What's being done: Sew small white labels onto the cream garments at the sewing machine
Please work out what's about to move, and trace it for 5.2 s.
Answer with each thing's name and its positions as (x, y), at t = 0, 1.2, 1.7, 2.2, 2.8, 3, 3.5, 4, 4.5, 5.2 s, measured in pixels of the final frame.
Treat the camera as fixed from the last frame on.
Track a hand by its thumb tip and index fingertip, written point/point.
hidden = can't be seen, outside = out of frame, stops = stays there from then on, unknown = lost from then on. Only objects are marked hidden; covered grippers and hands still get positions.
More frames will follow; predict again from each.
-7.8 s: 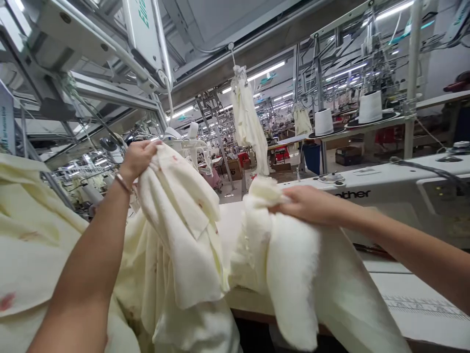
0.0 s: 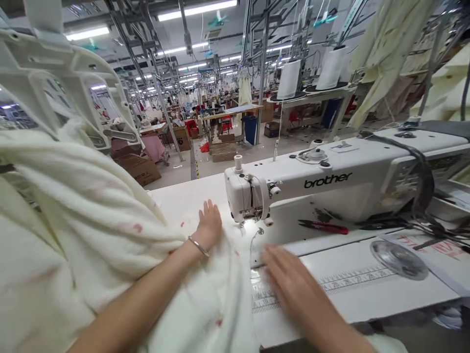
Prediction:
cream garment with pink print: (140, 255) (140, 258) (140, 258) (140, 258) (140, 258) (140, 258) (166, 248) (174, 248) stops
small white label: hidden hidden (141, 141) (272, 279) (272, 286) (268, 278) (234, 239) (250, 244) stops
left hand: (220, 225)/(223, 214) (180, 183)/(178, 174) (132, 142)/(147, 137) (271, 300)/(268, 277) (275, 281)/(264, 289) (261, 261)/(255, 270) (231, 234)/(233, 239) (248, 241)/(246, 247) (245, 243)/(245, 247) (248, 270)/(254, 251)

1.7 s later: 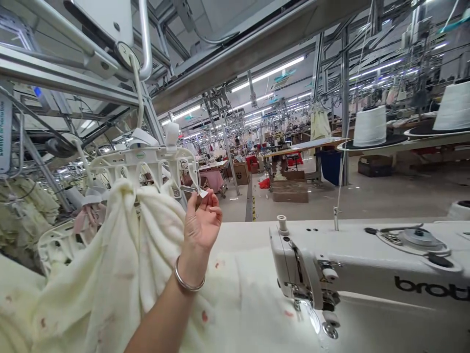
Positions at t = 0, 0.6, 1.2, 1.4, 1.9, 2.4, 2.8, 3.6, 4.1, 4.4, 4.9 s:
cream garment with pink print: (158, 275) (158, 275) (158, 275) (158, 275) (195, 292) (200, 298) (201, 301) (198, 298) (199, 297) (198, 299) (196, 295)
small white label: (203, 193) outside outside outside (282, 315) (305, 336) (304, 337) (304, 335) (307, 341) (307, 341) (308, 345)
left hand: (198, 193)/(207, 191) outside outside outside (278, 306)/(280, 314) (303, 331)/(301, 339) (299, 331)/(298, 337) outside/(311, 351) outside stops

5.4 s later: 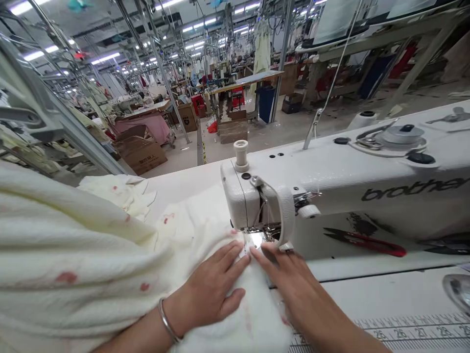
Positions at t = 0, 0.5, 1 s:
left hand: (240, 292)/(252, 256) (238, 282)/(250, 251) (238, 281)/(249, 251)
right hand: (287, 294)/(253, 247) (295, 300)/(251, 247) (286, 293)/(251, 246)

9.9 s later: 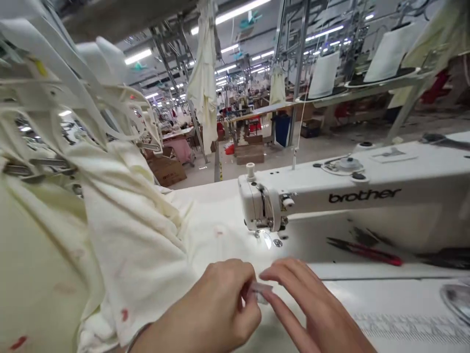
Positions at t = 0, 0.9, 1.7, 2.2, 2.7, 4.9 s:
cream garment with pink print: (154, 255) (154, 255) (180, 256) (182, 257) (181, 257) (179, 249)
small white label: (259, 289) (256, 259) (264, 254) (264, 252) (264, 253) (257, 246)
left hand: (248, 300)/(246, 309) (257, 256)/(251, 262) (259, 251)/(257, 257) (260, 250)/(257, 256) (255, 250)/(253, 250) (249, 275)/(261, 251)
right hand: (274, 291)/(263, 285) (288, 278)/(283, 272) (284, 272)/(273, 257) (283, 271)/(270, 254) (284, 270)/(271, 256) (283, 257)/(263, 243)

